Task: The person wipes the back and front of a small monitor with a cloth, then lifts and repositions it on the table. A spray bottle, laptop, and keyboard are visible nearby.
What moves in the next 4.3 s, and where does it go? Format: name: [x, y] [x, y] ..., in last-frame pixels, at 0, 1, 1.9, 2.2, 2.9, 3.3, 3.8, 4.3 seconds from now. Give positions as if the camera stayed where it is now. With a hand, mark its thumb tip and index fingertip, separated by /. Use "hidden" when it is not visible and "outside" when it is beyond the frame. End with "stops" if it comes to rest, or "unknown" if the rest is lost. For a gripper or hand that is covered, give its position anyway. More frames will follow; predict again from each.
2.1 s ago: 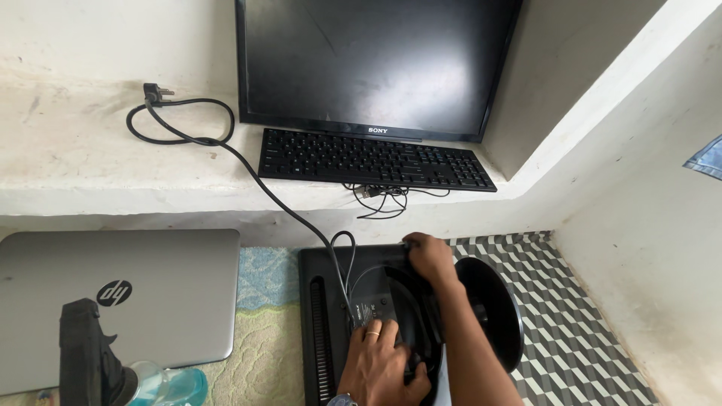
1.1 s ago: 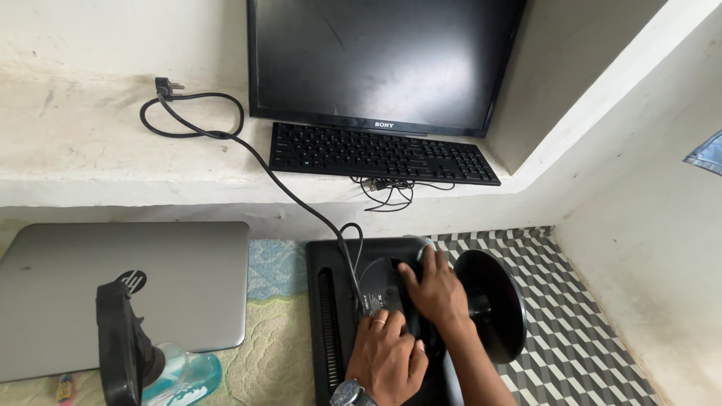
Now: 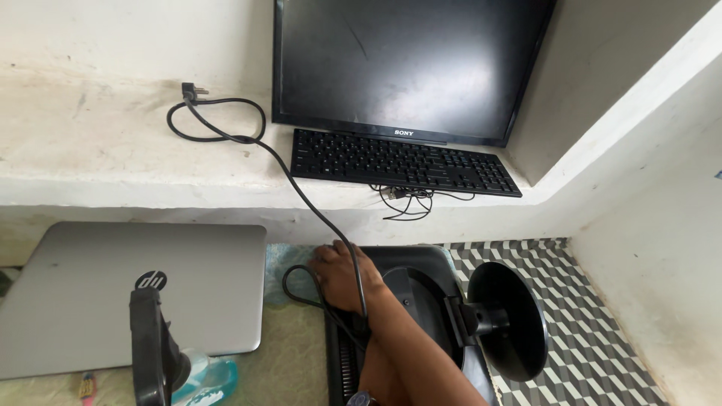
small dark patterned cloth: [319, 259] [429, 250] [359, 281] [358, 288] [325, 287] [359, 263] [439, 262] [443, 274]
left hand: [427, 358]/[417, 339] [431, 359]/[415, 363] outside/[416, 365] outside/[403, 368] [412, 405]/[398, 367] [398, 392]/[398, 368] outside/[398, 367] outside/[399, 366]
right hand: [319, 277]/[308, 264] [428, 247]/[429, 241] [363, 309]/[354, 282] [359, 299]/[359, 267] [327, 312]/[317, 295] [358, 267]/[359, 241] [432, 264]/[448, 250] [434, 282]/[443, 262]

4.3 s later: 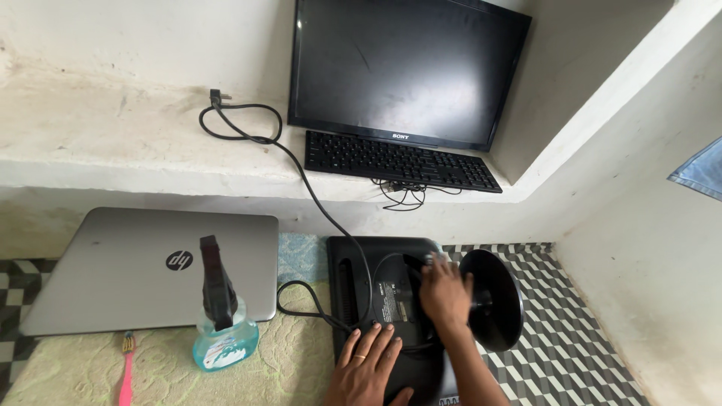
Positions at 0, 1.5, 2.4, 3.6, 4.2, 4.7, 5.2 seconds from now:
small dark patterned cloth: [434, 261] [362, 284] [390, 255] [402, 336] [403, 274] [413, 333] [401, 336]
left hand: [409, 390]/[394, 338] [395, 371]/[368, 339] [393, 372]/[368, 355] [384, 363]/[372, 352] stops
right hand: [426, 267]/[435, 250] [370, 315]/[356, 286] [383, 268]/[394, 244] [411, 344]/[401, 325] [410, 283]/[404, 268] [422, 340]/[413, 327] [406, 342]/[402, 327]

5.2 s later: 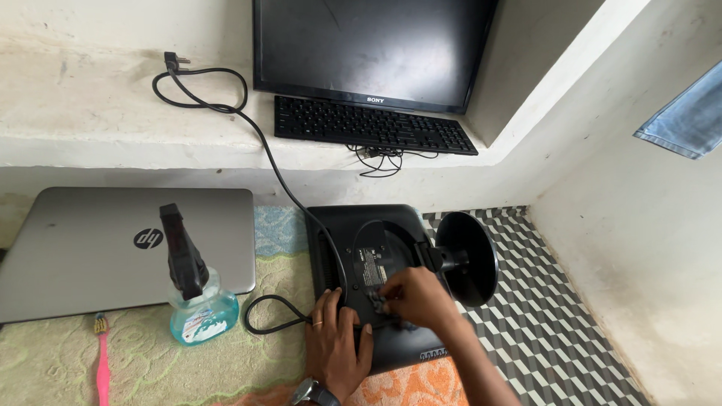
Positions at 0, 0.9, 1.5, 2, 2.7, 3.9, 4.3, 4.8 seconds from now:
small dark patterned cloth: [380, 301] [350, 281] [394, 313] [382, 308] [444, 276] [347, 342] [324, 363] [317, 314]
black power cable with plug: [293, 200] [293, 200] [293, 200] [293, 200] [293, 200] [304, 207] [308, 198] [308, 201]
left hand: [365, 326]/[352, 322] [372, 331]/[350, 311] [362, 302]/[342, 312] [361, 295]/[341, 300] [365, 294]/[344, 299] [348, 299]/[343, 298] [297, 316]/[311, 296] [280, 342]/[290, 295]
right hand: [386, 306]/[381, 292] [356, 278]/[350, 268] [405, 326]/[397, 308] [400, 325]/[382, 308] [451, 281]/[448, 267] [327, 380]/[323, 350] [324, 395]/[320, 372] [332, 327]/[318, 312]

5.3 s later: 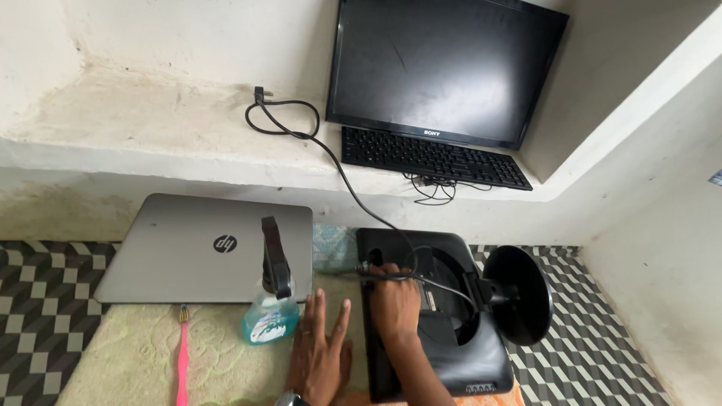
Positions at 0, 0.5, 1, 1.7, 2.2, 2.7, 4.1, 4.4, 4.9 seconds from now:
small dark patterned cloth: [368, 271] [375, 250] [373, 251] [374, 253] [374, 255] [375, 262] [394, 351] [397, 360] [373, 374]
left hand: [334, 340]/[346, 294] [349, 348]/[338, 302] [363, 352]/[348, 308] [385, 392]/[384, 335] [387, 392]/[384, 333] [385, 393]/[384, 334] [390, 392]/[367, 321] [377, 366]/[376, 319] [358, 355]/[376, 316]
right hand: [381, 283]/[373, 274] [377, 256]/[380, 262] [375, 261]/[378, 257] [378, 271]/[380, 270] [377, 261]/[375, 253] [380, 267]/[381, 270] [403, 341]/[397, 337] [408, 361]/[410, 352] [373, 404]/[381, 372]

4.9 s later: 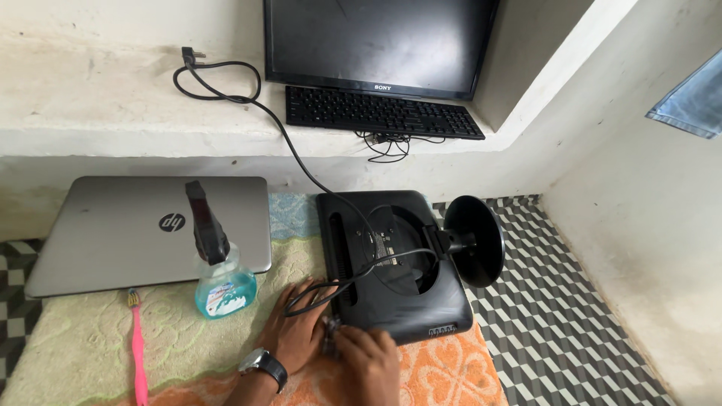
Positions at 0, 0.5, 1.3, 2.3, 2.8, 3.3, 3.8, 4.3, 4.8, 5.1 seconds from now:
small dark patterned cloth: [333, 335] [402, 318] [446, 329] [377, 331] [457, 259] [424, 256] [451, 225] [436, 233] [426, 276] [435, 275]
black power cable with plug: [323, 188] [323, 188] [323, 188] [323, 188] [323, 188] [327, 190] [390, 183] [389, 191] [377, 196] [379, 183]
left hand: [319, 319]/[334, 280] [325, 324]/[333, 279] [341, 330]/[332, 280] [333, 334]/[328, 292] [364, 300]/[361, 270] [364, 264]/[381, 252] [436, 233]/[446, 224] [419, 233]/[420, 216] [382, 217]/[394, 219] [316, 219]/[379, 190]
right hand: [335, 363]/[340, 333] [399, 331]/[404, 311] [453, 334]/[455, 325] [370, 349]/[363, 336] [458, 267]/[461, 248] [423, 263]/[425, 249] [445, 235]/[441, 236] [433, 242]/[433, 249] [427, 282]/[428, 269] [434, 282]/[433, 271]

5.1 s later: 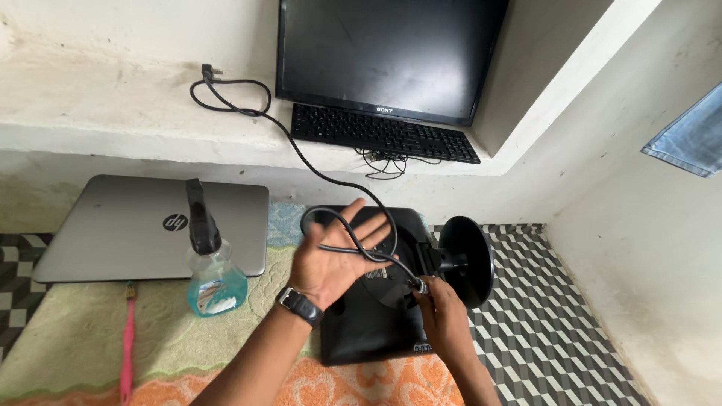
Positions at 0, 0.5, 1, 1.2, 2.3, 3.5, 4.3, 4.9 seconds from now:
small dark patterned cloth: [421, 285] [428, 289] [421, 274] [424, 263] [420, 314] [394, 286] [387, 255] [410, 239]
black power cable with plug: [368, 194] [337, 214] [315, 215] [302, 221] [311, 158] [354, 152] [356, 175] [357, 179]
left hand: [304, 222]/[367, 201] [358, 248]/[368, 261] [348, 266]/[366, 255] [332, 268]/[351, 262] [274, 106]/[269, 108] [375, 255]/[373, 254] [400, 294]/[408, 273] [409, 283]/[406, 274]
right hand: [420, 292]/[419, 282] [422, 294]/[421, 283] [416, 280]/[416, 274] [420, 268]/[419, 265] [426, 325]/[420, 306] [394, 297]/[400, 287] [383, 259]/[387, 266] [404, 242]/[399, 251]

